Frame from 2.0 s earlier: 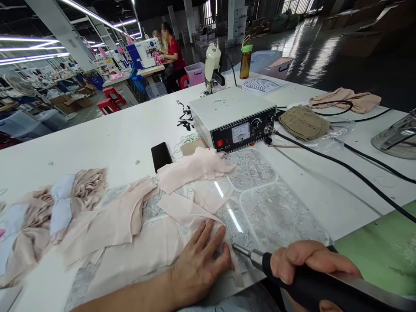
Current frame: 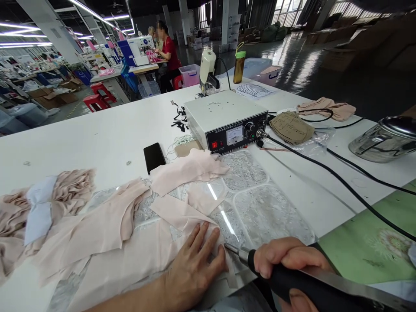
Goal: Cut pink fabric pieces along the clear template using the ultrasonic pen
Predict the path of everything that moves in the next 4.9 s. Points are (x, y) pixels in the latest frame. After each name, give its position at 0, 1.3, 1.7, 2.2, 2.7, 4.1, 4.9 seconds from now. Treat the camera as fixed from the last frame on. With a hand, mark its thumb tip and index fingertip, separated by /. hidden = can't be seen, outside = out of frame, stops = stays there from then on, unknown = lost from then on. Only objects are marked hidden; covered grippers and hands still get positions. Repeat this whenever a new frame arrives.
ultrasonic pen with black grip: (312, 284) (314, 272) outside (397, 306) outside outside outside
pale pink fabric piece: (178, 229) (178, 229) (187, 223) (194, 230) (206, 230) stops
left hand: (223, 265)/(223, 250) (221, 262)/(222, 250) (208, 220)/(209, 221) (212, 228)/(222, 218) (239, 231)/(249, 232) (243, 245)/(242, 246) (243, 245)/(245, 245)
right hand: (291, 275)/(292, 273) (281, 257)/(279, 250) (315, 306)/(303, 289) (346, 274)/(338, 255) (380, 288)/(372, 268) outside/(368, 282) outside/(372, 284)

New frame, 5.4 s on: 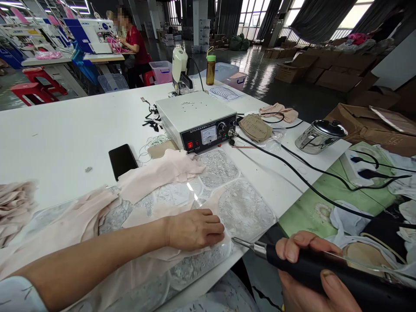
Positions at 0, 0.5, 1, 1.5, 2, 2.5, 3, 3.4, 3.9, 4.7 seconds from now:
ultrasonic pen with black grip: (337, 276) (331, 274) (333, 277) (332, 275) (332, 275) (328, 272) (328, 273) (325, 271) (323, 274) (352, 285)
right hand: (325, 268)/(314, 249) (320, 267)/(309, 250) (322, 271)/(312, 252) (318, 266)/(308, 250) (319, 266)/(310, 250) (312, 260)/(303, 248) (311, 263)/(304, 251) (307, 262)/(302, 253) (305, 264)/(298, 255) (307, 260)/(299, 247)

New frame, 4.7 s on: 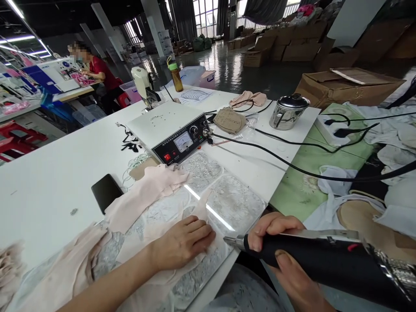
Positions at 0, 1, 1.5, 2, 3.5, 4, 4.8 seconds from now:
ultrasonic pen with black grip: (318, 260) (298, 248) (305, 256) (303, 256) (299, 254) (292, 245) (277, 226)
left hand: (209, 242)/(217, 237) (208, 241)/(216, 236) (208, 240)/(215, 235) (207, 241)/(213, 233) stops
right hand: (279, 246)/(272, 235) (260, 240)/(259, 232) (271, 247)/(266, 239) (272, 249)/(268, 242) (262, 248)/(260, 240) (265, 241)/(260, 232) (243, 222)/(243, 215)

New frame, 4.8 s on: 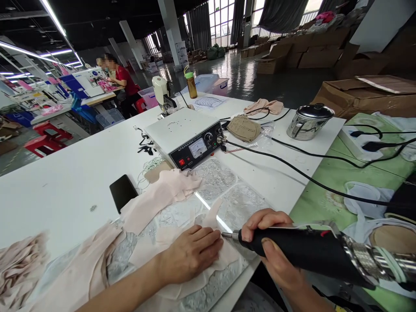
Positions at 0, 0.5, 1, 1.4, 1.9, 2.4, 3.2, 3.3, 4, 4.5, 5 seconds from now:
ultrasonic pen with black grip: (306, 248) (346, 292) (339, 284) (325, 271) (317, 265) (329, 278) (322, 288) (321, 288) (317, 289) (316, 291) (306, 291)
pale pink fabric piece: (184, 257) (189, 276) (189, 271) (189, 270) (189, 269) (189, 269) (188, 278) (188, 278) (186, 281) (184, 280) (184, 278)
left hand: (219, 254)/(224, 243) (230, 280)/(231, 259) (224, 269)/(227, 251) (223, 269)/(227, 250) (222, 269)/(227, 250) (220, 268)/(228, 253) (221, 252)/(224, 237) (221, 251)/(224, 236) (218, 260)/(224, 248) stops
right hand: (265, 238)/(265, 231) (296, 274)/(290, 261) (293, 271)/(288, 259) (285, 255)/(280, 243) (274, 248)/(272, 240) (283, 262)/(281, 255) (292, 289)/(287, 276) (289, 283)/(287, 280) (291, 288)/(288, 274) (291, 291)/(286, 281) (290, 303)/(283, 283)

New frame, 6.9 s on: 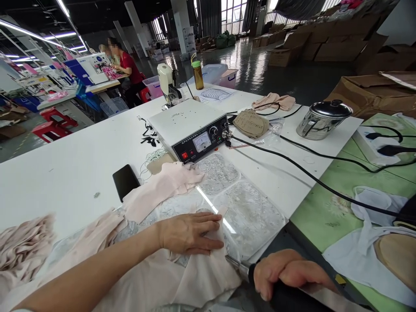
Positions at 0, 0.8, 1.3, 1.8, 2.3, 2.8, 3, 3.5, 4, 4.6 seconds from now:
ultrasonic pen with black grip: (309, 300) (319, 246) (317, 245) (321, 245) (323, 247) (330, 252) (329, 256) (327, 253) (341, 258) (332, 234)
left hand: (211, 255)/(221, 246) (210, 255)/(221, 247) (210, 256)/(221, 247) (210, 256)/(221, 247) (210, 256)/(221, 247) (210, 255)/(221, 247) (210, 256)/(221, 247) (210, 255)/(221, 247) (209, 255)/(222, 247) (192, 280)/(195, 267)
right hand: (305, 304)/(290, 291) (268, 228)/(268, 216) (268, 229)/(265, 219) (270, 229)/(268, 221) (270, 234)/(266, 224) (276, 239)/(271, 229) (279, 245)/(273, 236) (274, 244)/(268, 235) (294, 251)/(286, 240) (306, 236)/(301, 222)

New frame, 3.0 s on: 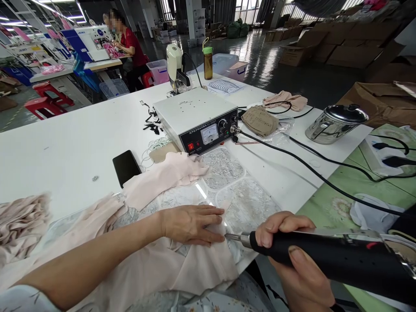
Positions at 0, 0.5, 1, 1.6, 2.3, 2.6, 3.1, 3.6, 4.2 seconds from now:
ultrasonic pen with black grip: (332, 257) (330, 254) (342, 259) (332, 236) (306, 234) (270, 220) stops
pale pink fabric piece: (183, 254) (183, 254) (182, 257) (181, 259) (187, 255) (171, 269) (105, 288) (71, 309) (114, 296)
left hand: (211, 247)/(222, 240) (211, 247)/(222, 240) (211, 246)/(222, 240) (192, 269)/(196, 257) (198, 244)/(198, 248) (199, 280)/(200, 279) (101, 254)/(113, 251) (21, 307)/(44, 300) outside
right hand: (294, 245)/(286, 235) (289, 242)/(282, 233) (308, 252)/(299, 240) (316, 237)/(311, 222) (234, 261)/(225, 246) (214, 254)/(205, 253) (159, 227)/(152, 226) (128, 242)/(112, 245) (152, 281)/(129, 277)

